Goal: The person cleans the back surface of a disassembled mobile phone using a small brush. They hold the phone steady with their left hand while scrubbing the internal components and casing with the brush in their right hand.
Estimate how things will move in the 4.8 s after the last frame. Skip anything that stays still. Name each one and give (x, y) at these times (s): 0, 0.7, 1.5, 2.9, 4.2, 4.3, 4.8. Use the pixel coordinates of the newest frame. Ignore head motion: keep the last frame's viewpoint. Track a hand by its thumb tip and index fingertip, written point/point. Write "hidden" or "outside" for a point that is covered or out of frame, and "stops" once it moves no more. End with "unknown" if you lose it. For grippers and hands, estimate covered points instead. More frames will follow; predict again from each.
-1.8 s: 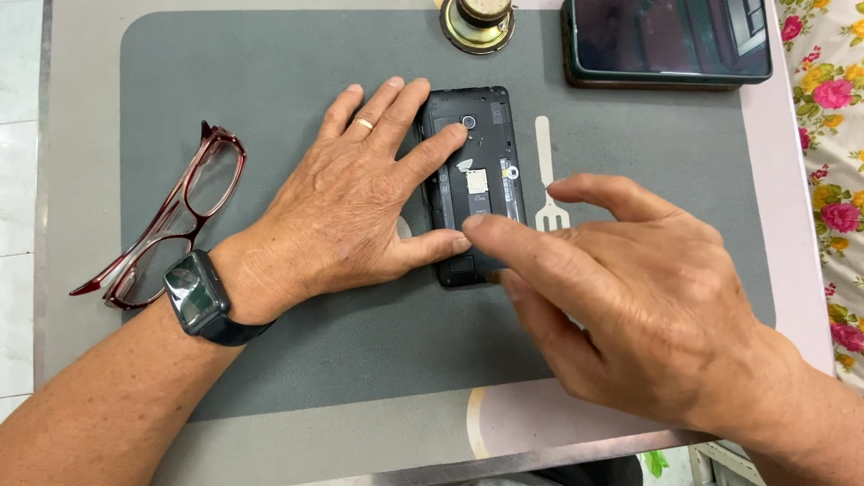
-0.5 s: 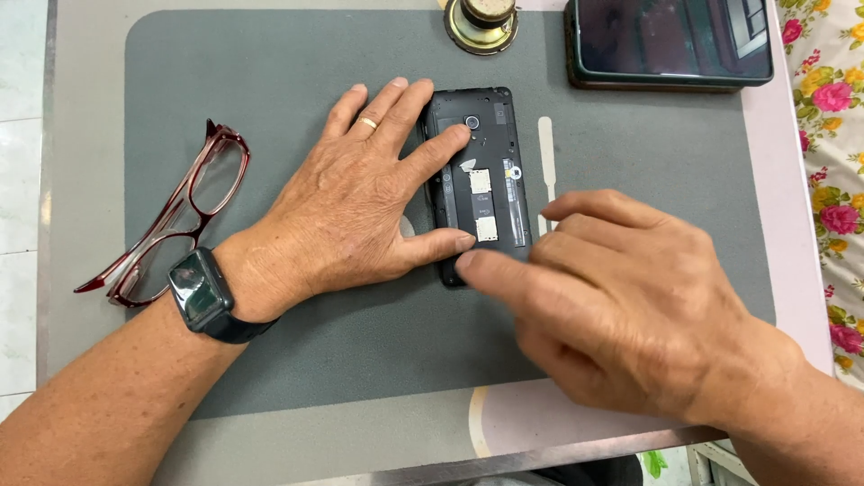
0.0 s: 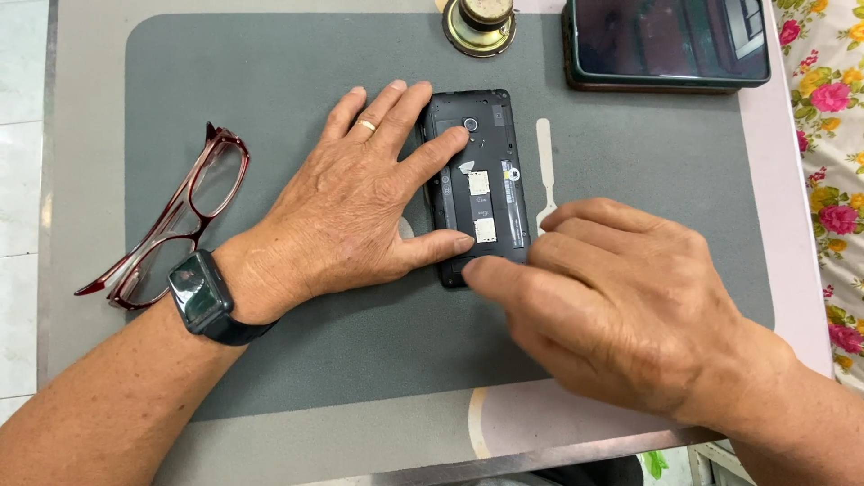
right hand: (512, 265)/(483, 270) (519, 287)/(472, 292) (517, 275)/(482, 288) (513, 304)/(473, 316) (516, 308)/(462, 310) (517, 285)/(480, 272) (482, 280)/(477, 249)

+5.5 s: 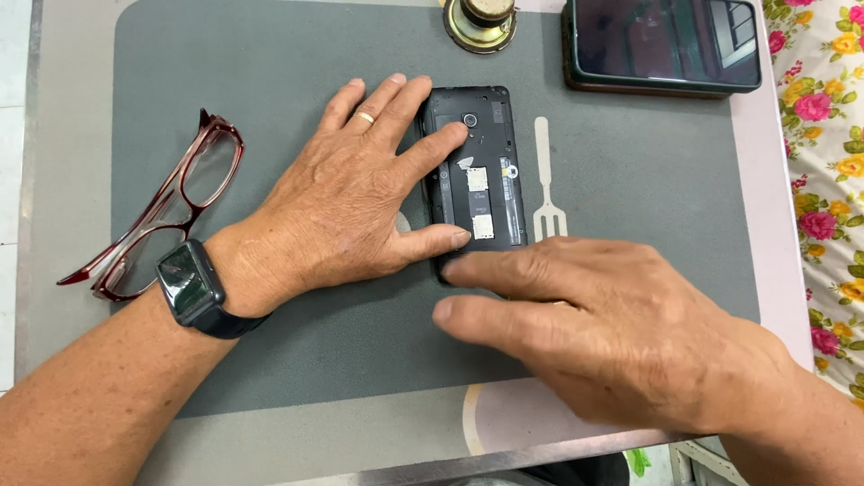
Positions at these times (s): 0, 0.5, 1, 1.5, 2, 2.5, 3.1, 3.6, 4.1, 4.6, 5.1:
right hand: (498, 311)/(456, 314) (513, 268)/(476, 269) (549, 261)/(490, 251) (541, 285)/(474, 288) (508, 272)/(487, 250) (495, 264)/(488, 252) (563, 221)/(523, 231) (524, 238)/(526, 244) (502, 269)/(489, 253) (567, 293)/(491, 290) (517, 250)/(513, 246)

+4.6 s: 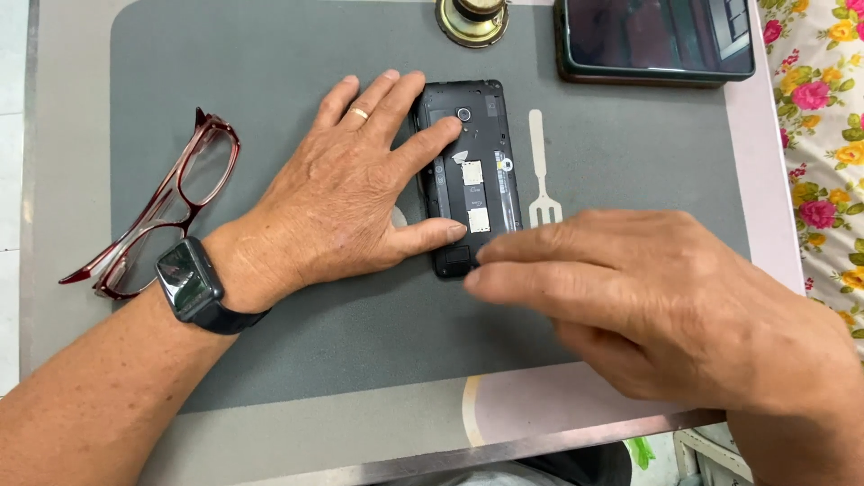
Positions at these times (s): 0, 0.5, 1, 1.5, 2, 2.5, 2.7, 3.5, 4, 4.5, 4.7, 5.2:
right hand: (557, 285)/(481, 282) (506, 243)/(501, 239) (530, 254)/(493, 260) (526, 281)/(475, 279) (506, 241)/(502, 248) (544, 251)/(475, 231) (495, 253)/(479, 230) (525, 248)/(484, 241) (532, 260)/(491, 235) (522, 262)/(514, 225) (553, 251)/(507, 242) (527, 242)/(498, 228)

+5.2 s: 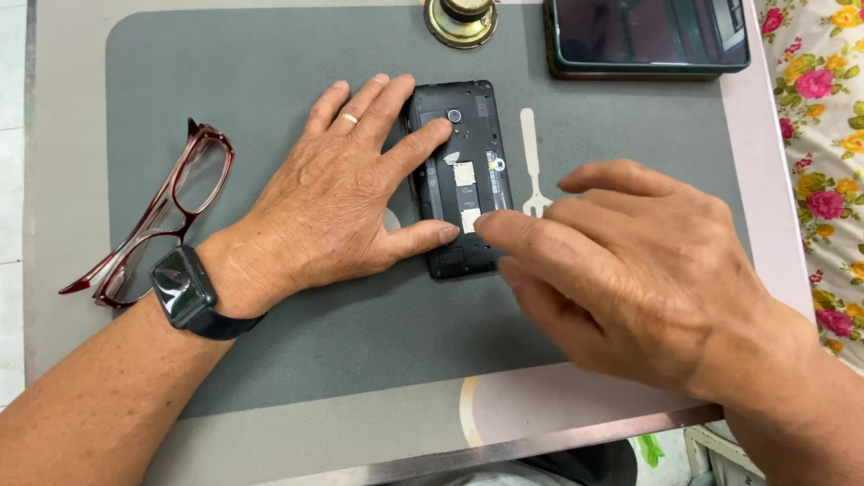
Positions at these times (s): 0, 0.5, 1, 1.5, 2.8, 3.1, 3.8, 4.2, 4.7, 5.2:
right hand: (518, 242)/(489, 229) (546, 266)/(476, 270) (521, 242)/(492, 258) (524, 253)/(486, 241) (530, 314)/(469, 314) (539, 272)/(481, 269) (531, 259)/(509, 283) (491, 251)/(522, 249) (546, 248)/(493, 237) (534, 282)/(479, 293)

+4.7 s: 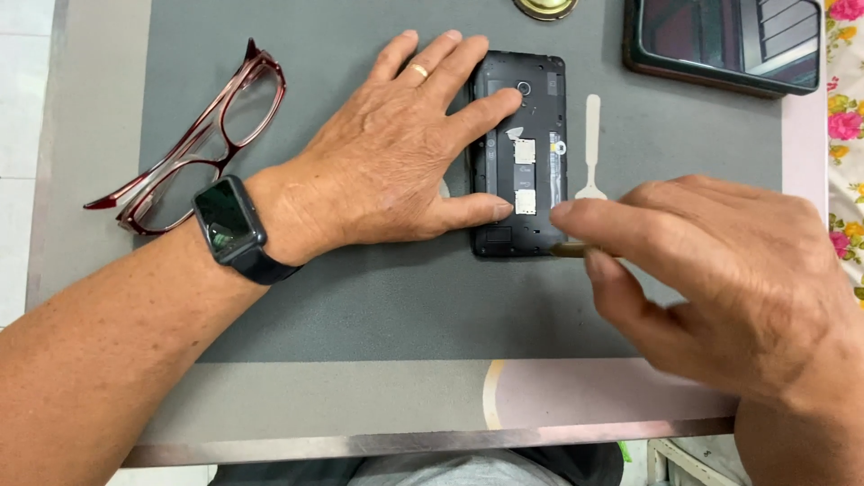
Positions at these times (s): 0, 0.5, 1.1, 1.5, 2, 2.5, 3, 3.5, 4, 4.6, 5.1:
right hand: (614, 235)/(567, 214) (605, 267)/(547, 269) (580, 217)/(582, 212) (569, 222)/(583, 206) (579, 228)/(576, 210) (577, 227)/(582, 210) (606, 207)/(582, 214) (610, 280)/(547, 275) (585, 243)/(655, 255) (642, 241)/(583, 229) (597, 243)/(568, 236)

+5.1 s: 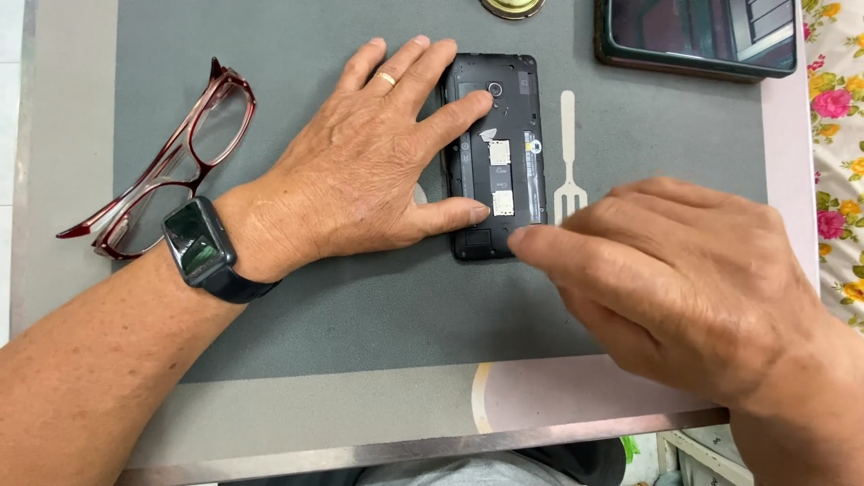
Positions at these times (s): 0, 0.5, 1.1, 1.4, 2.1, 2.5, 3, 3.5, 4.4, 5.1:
small brass-handled screwdriver: hidden hidden (537, 254) (540, 253) (546, 251) (538, 254) (540, 253) (546, 252) hidden (579, 255)
right hand: (563, 243)/(532, 238) (549, 276)/(509, 267) (563, 225)/(544, 228) (550, 252)/(528, 236) (558, 249)/(542, 224) (560, 227)/(546, 226) (569, 225)/(542, 220) (593, 232)/(532, 223) (585, 254)/(522, 252) (612, 197)/(590, 223)

